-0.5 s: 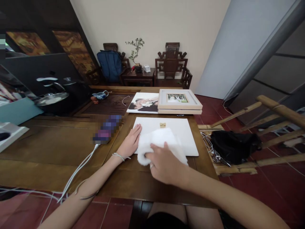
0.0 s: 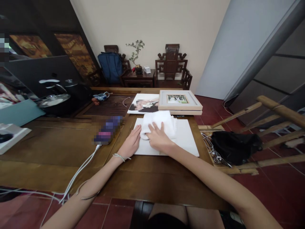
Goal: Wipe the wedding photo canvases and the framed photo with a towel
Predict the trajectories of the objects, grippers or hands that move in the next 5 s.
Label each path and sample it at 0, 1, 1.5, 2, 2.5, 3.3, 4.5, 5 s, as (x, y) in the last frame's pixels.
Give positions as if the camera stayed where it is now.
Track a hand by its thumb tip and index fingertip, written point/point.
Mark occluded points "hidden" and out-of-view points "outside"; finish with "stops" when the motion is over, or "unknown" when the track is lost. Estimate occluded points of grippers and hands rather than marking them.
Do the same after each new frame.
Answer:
white towel: (159, 125) (147, 137) (158, 122) (166, 120) (197, 155) (190, 142) (186, 150) (167, 126)
right hand: (151, 139)/(146, 136) (141, 157)/(138, 153) (152, 127)/(147, 127) (163, 114)/(159, 116) (198, 162)/(188, 160) (191, 147)/(183, 145) (188, 153)/(181, 155) (167, 133)/(163, 137)

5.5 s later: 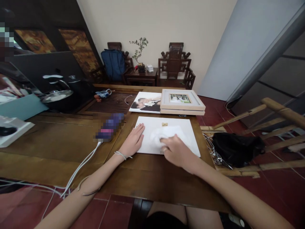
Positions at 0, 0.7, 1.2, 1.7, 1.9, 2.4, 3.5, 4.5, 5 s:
white towel: (168, 140) (168, 155) (165, 122) (161, 144) (163, 121) (152, 143) (189, 130) (193, 144) (185, 124)
left hand: (144, 135)/(147, 127) (144, 135)/(146, 127) (144, 135)/(146, 127) (143, 135)/(146, 127) (143, 133)/(143, 124) (136, 126)/(140, 120) (145, 136)/(146, 127) stops
right hand: (165, 146)/(162, 150) (163, 170)/(157, 173) (158, 127)/(155, 128) (162, 151)/(158, 156) (155, 126)/(152, 127) (152, 149)/(148, 154) (190, 132)/(188, 136) (190, 150)/(184, 151) (183, 120)/(180, 123)

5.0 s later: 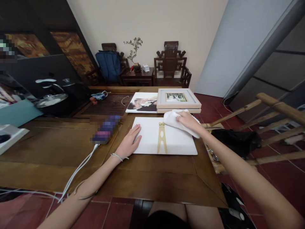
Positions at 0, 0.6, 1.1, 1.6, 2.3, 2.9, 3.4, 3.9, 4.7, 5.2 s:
white towel: (181, 122) (194, 154) (165, 122) (163, 140) (162, 153) (146, 136) (156, 121) (168, 119) (182, 126) (180, 150)
left hand: (142, 136)/(143, 127) (142, 136)/(143, 127) (142, 136)/(142, 127) (142, 136)/(143, 127) (140, 135)/(143, 127) (125, 124)/(129, 118) (140, 134)/(141, 126) stops
right hand: (179, 118)/(176, 121) (191, 154)/(189, 160) (162, 133)/(155, 127) (163, 156)/(151, 153) (157, 172)/(148, 168) (140, 156)/(136, 154) (150, 126)/(146, 125) (164, 114)/(161, 117) (179, 127)/(172, 128) (187, 164)/(174, 164)

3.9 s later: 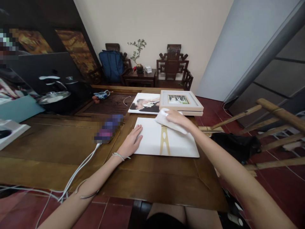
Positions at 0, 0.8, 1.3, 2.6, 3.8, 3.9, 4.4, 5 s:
white towel: (171, 121) (185, 128) (183, 152) (183, 127) (222, 140) (251, 144) (208, 169) (202, 141)
dark wedding canvas with white back: (165, 137) (165, 137) (165, 137) (165, 137) (189, 121) (217, 115) (170, 161) (141, 153)
left hand: (143, 136)/(144, 128) (143, 136)/(144, 127) (143, 135)/(145, 127) (142, 136)/(142, 127) (144, 137)/(145, 119) (155, 153)/(149, 137) (155, 195)/(154, 173) (133, 184)/(127, 179)
right hand: (168, 116)/(164, 119) (182, 129)/(175, 130) (190, 166)/(177, 165) (180, 138)/(171, 133) (198, 145)/(201, 145) (220, 132)/(230, 127) (193, 145)/(188, 143) (199, 157)/(201, 165)

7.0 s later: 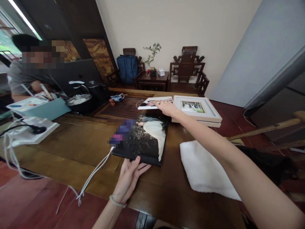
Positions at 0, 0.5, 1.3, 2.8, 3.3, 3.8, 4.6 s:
dark wedding canvas with white back: (145, 135) (152, 123) (147, 121) hidden hidden hidden hidden
white wedding portrait canvas: (155, 103) (154, 103) (155, 110) (157, 109) stops
framed photo of couple on grass: (193, 107) (193, 107) (193, 107) (192, 107) (194, 108) (201, 100) (152, 126)
left hand: (142, 156)/(138, 147) (153, 129)/(147, 131) (157, 123)/(157, 124) (158, 117)/(157, 125) (173, 112)/(169, 114) (184, 104)/(179, 106) (116, 149)/(126, 146)
right hand: (162, 106)/(155, 103) (160, 109)/(154, 103) (157, 118)/(153, 111) (210, 114)/(209, 114) (212, 115)/(211, 115) (225, 111)/(223, 110) (212, 210)/(202, 197)

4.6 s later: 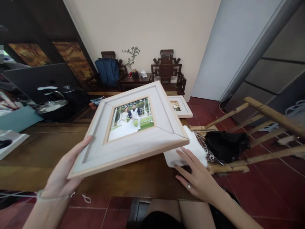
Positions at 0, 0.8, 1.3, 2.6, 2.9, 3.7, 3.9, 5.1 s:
white towel: (187, 149) (225, 139) (189, 143) (160, 117) (189, 120) (187, 125) (197, 146) (185, 150)
framed photo of couple on grass: (131, 120) (155, 147) (160, 142) (158, 140) stops
left hand: (93, 140)/(104, 136) (127, 153)/(128, 149) (136, 147)/(137, 146) (136, 143)/(145, 132) (136, 144)/(144, 133) (136, 143)/(144, 133) stops
right hand: (181, 175)/(175, 167) (222, 125)/(228, 127) (191, 153)/(188, 157) (154, 127)/(152, 128) (180, 128)/(176, 130) (183, 135)/(177, 136) (188, 157)/(182, 159) (174, 161)/(168, 159)

